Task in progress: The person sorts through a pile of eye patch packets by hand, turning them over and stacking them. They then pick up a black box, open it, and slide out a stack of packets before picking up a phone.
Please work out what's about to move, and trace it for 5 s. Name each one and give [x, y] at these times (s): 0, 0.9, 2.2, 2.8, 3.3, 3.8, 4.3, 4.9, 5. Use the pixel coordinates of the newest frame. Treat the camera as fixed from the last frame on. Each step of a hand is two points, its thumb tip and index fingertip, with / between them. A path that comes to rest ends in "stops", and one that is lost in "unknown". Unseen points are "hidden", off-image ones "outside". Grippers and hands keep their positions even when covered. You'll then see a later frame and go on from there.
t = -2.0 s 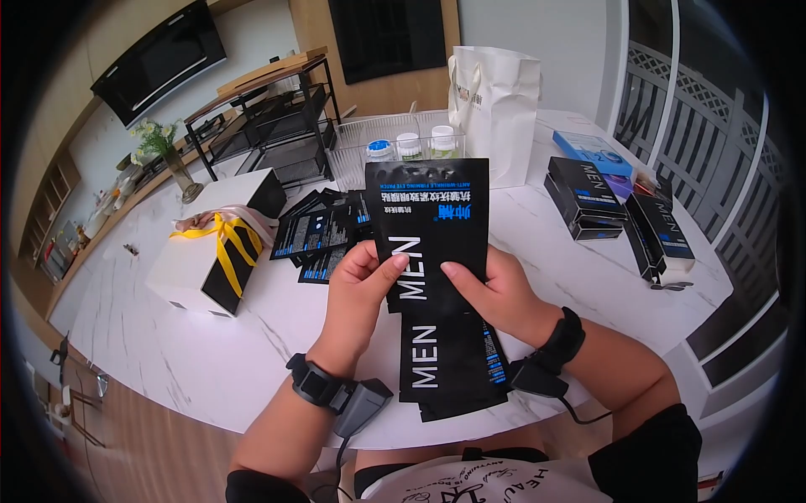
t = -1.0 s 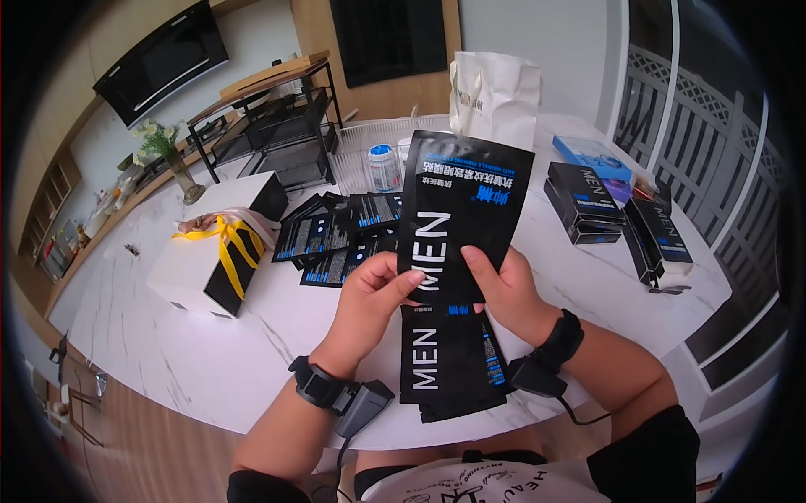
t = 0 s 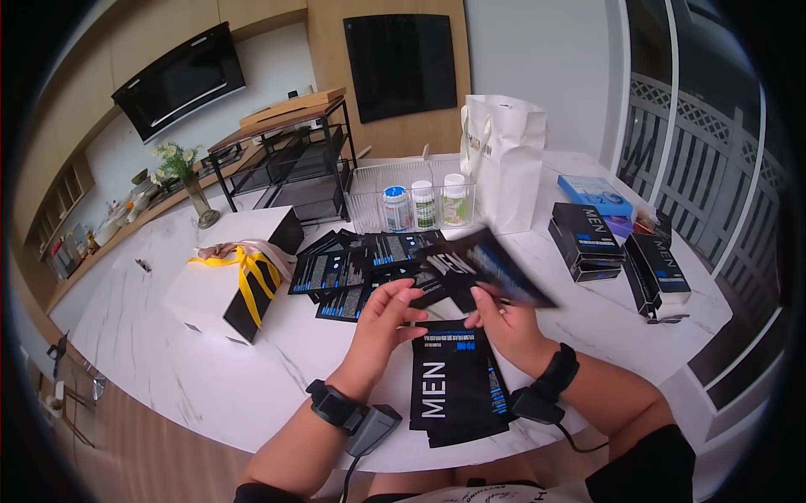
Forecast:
black MEN eye patch packet: [485, 270] [444, 323] [452, 325] [467, 324] [457, 311] [458, 287] [447, 295] [458, 264] [460, 262]
left hand: [405, 291]/[416, 290] [428, 310]/[430, 304] [429, 309]/[430, 316] [445, 321]/[449, 314] [440, 316]/[443, 303] [433, 313]/[436, 300] [433, 317]/[435, 304] stops
right hand: [472, 298]/[466, 280] [472, 296]/[460, 289] [475, 284]/[463, 279] [482, 292]/[471, 289] [486, 299]/[478, 300] [480, 303]/[476, 299] [472, 324]/[470, 312] [477, 312]/[472, 308] [477, 308]/[473, 311]

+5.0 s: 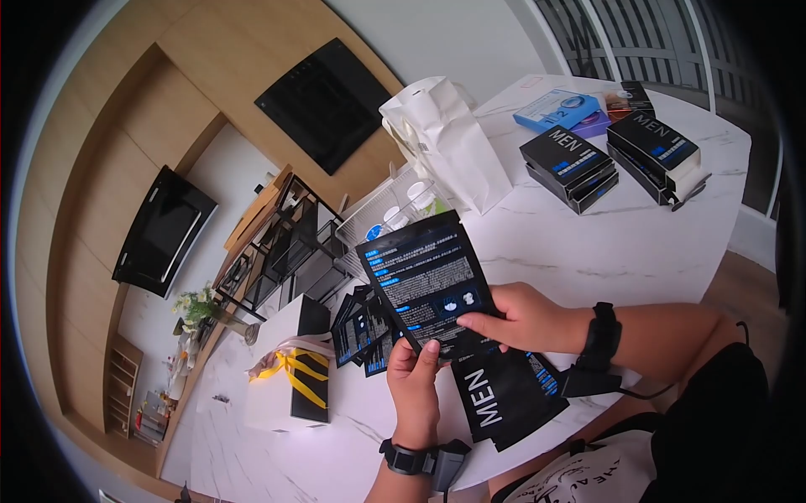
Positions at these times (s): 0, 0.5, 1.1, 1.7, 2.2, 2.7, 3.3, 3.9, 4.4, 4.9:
black MEN eye patch packet: [432, 284] [433, 280] [440, 271] [435, 277] [447, 291] [492, 338] [494, 373] [497, 388] [498, 388] [499, 404]
black MEN eye patch packet: [379, 357] [379, 357] [379, 357] [379, 357] [379, 357] [379, 357] [379, 357] [413, 326] [408, 324] [341, 328]
left hand: [431, 342]/[429, 332] [438, 344]/[434, 331] [450, 348]/[446, 339] [428, 347]/[426, 327] [453, 351]/[451, 329] [394, 333]/[394, 324] [432, 354]/[419, 323] [428, 347]/[418, 321] [427, 343]/[423, 322] [316, 352]/[298, 351]
right hand: [464, 322]/[469, 321] [466, 311]/[467, 307] [468, 303]/[463, 291] [466, 309]/[465, 304] [470, 298]/[456, 280] [484, 301]/[480, 274] [487, 337]/[480, 318] [486, 349]/[481, 335] [483, 343]/[478, 332] [471, 294]/[463, 268]

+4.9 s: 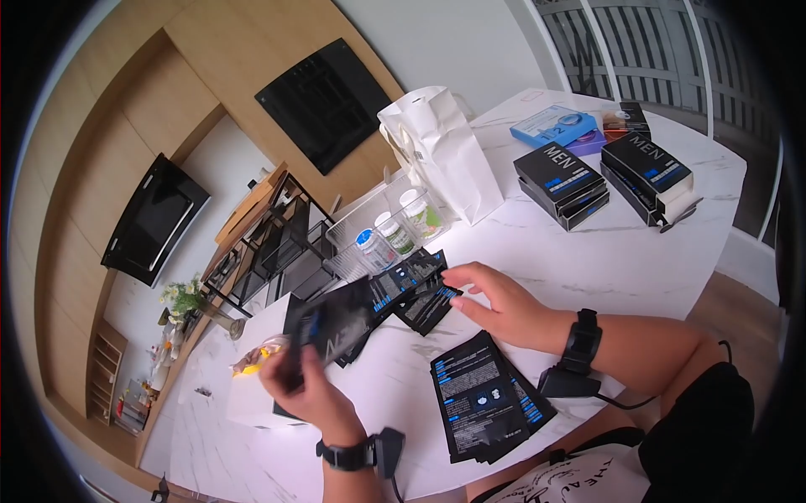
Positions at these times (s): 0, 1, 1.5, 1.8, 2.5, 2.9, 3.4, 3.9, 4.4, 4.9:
black MEN eye patch packet: [327, 329] [413, 373] [375, 403] [372, 406] [361, 388] [360, 387] [371, 364] [350, 366] [347, 366] [350, 352]
left hand: [302, 352]/[285, 350] [418, 343]/[421, 337] [424, 351]/[427, 353] [421, 353]/[425, 361] [424, 356]/[428, 361] [425, 354]/[429, 359] [437, 353]/[441, 347] [419, 351]/[422, 350] [414, 351]/[417, 345] [429, 353]/[425, 343]
right hand: [456, 304]/[450, 278] [453, 318]/[458, 323] [454, 314]/[449, 318] [452, 307]/[446, 313] [447, 320]/[441, 302] [446, 324]/[440, 307] [453, 303]/[447, 284] [448, 333]/[441, 317] [450, 345]/[442, 325] [446, 336]/[447, 331]

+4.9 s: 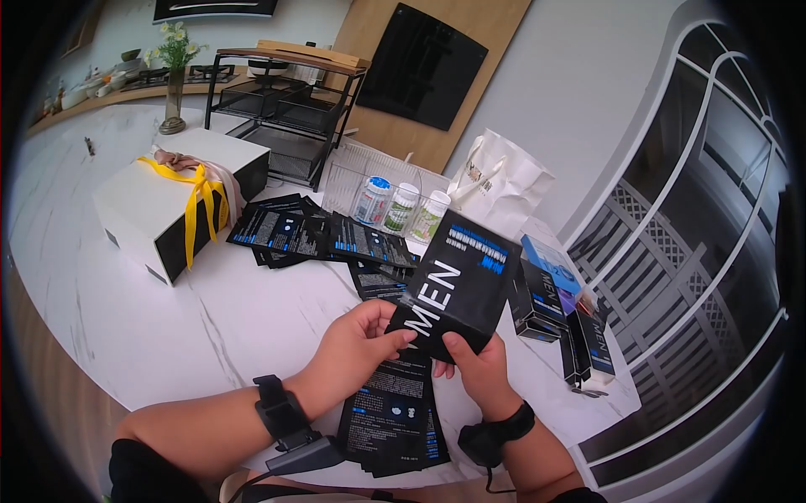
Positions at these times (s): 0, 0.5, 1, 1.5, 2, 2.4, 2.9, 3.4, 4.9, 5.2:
black MEN eye patch packet: [456, 289] [461, 287] [467, 280] [430, 353] [434, 346] [441, 359] [442, 367] [437, 320] [449, 297] [446, 294]
left hand: [411, 337]/[410, 325] [417, 339]/[416, 328] [415, 341]/[414, 332] [408, 320]/[417, 315] [427, 347]/[428, 334] [418, 337]/[417, 336] [414, 333]/[418, 326] [421, 342]/[420, 325] [417, 337]/[418, 329] [410, 333]/[415, 319]
right hand: [447, 336]/[439, 331] [451, 334]/[442, 332] [446, 334]/[444, 321] [445, 357]/[442, 353] [471, 322]/[462, 319] [468, 325]/[452, 324] [476, 323]/[462, 324] [456, 331]/[452, 332] [466, 330]/[464, 335] [468, 330]/[467, 333]

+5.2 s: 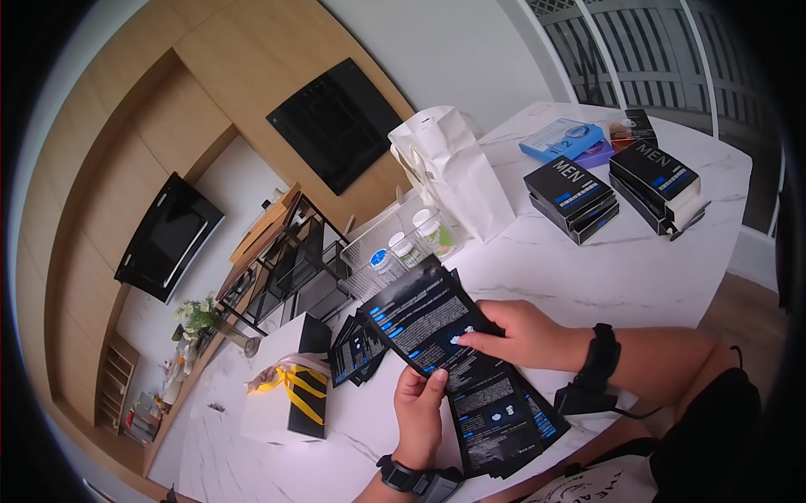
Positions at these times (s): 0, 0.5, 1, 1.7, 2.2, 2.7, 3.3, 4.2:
black MEN eye patch packet: [435, 326] [416, 312] [411, 307] [445, 312] [486, 379] [491, 401] [491, 402] [499, 431]
left hand: [437, 370]/[437, 356] [432, 366]/[429, 358] [434, 367]/[431, 362] [448, 374]/[446, 368] [425, 361]/[414, 343] [415, 369]/[389, 345] [379, 366]/[368, 355] [308, 361]/[301, 354]
right hand: [463, 342]/[479, 334] [464, 355]/[466, 349] [462, 348]/[459, 339] [483, 290]/[473, 261] [479, 344]/[471, 317] [483, 365]/[476, 351] [480, 366]/[474, 354] [467, 334]/[462, 317]

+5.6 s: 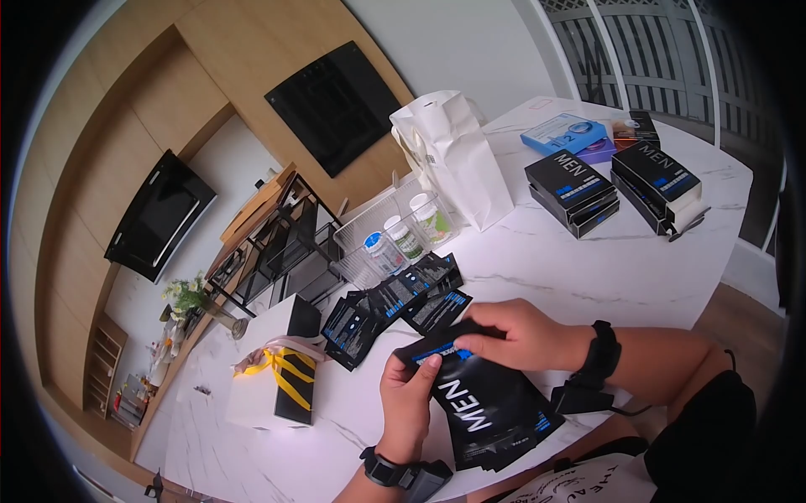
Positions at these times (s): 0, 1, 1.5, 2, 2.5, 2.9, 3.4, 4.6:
black MEN eye patch packet: [469, 381] [459, 355] [403, 371] [396, 379] [394, 380] [403, 374] [390, 357] [392, 358]
left hand: [435, 356]/[431, 349] [443, 361]/[440, 344] [435, 361]/[432, 345] [429, 360]/[427, 344] [429, 365]/[433, 362] [432, 365]/[436, 359] [426, 357]/[432, 350] [434, 364]/[437, 367]
right hand: [460, 346]/[481, 337] [463, 319]/[477, 321] [458, 341]/[451, 330] [456, 346]/[446, 331] [461, 329]/[453, 316] [461, 340]/[457, 313] [456, 331]/[450, 313] [457, 329]/[449, 309]

